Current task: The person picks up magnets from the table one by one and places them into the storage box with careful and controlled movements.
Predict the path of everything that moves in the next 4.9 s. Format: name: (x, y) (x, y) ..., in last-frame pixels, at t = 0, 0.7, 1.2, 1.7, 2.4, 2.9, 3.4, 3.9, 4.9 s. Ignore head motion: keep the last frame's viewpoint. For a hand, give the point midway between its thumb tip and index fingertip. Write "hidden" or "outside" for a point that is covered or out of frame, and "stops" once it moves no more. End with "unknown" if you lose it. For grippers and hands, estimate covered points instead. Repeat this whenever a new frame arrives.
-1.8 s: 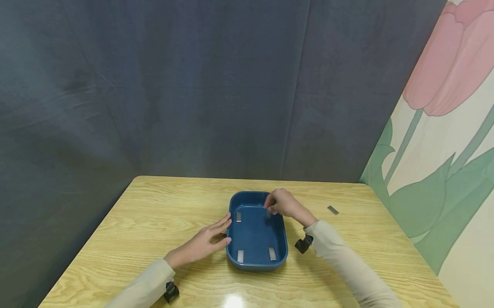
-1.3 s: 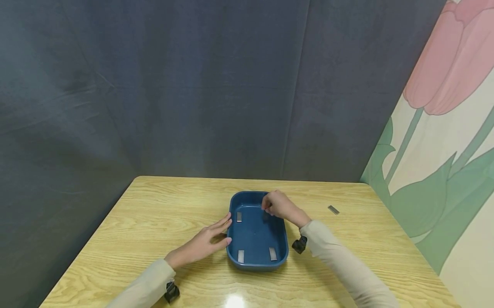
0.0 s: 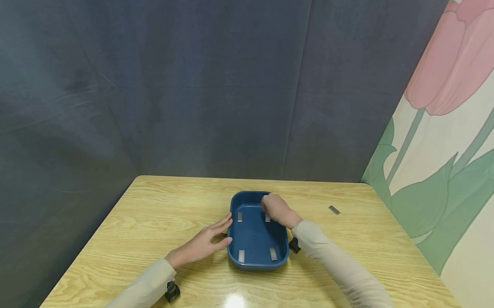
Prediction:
right hand: (273, 209) (271, 209) (271, 210) (272, 209) (275, 210) (273, 207) (275, 207) (277, 206) (282, 202)

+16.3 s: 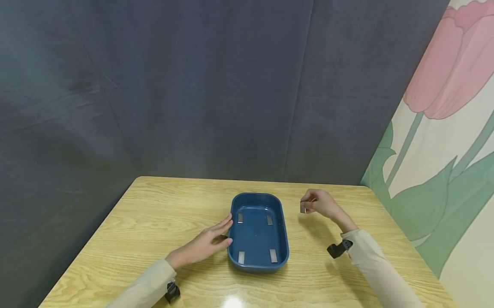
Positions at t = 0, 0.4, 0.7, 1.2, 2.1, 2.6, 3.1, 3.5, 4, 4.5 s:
small flat gray rectangular magnet: (303, 207) (299, 207) (295, 207) (287, 209) (272, 216) (267, 223) (261, 229) (258, 232) (256, 235) (255, 237)
right hand: (307, 203) (304, 203) (301, 204) (294, 204) (278, 213) (274, 220) (267, 225) (264, 228) stops

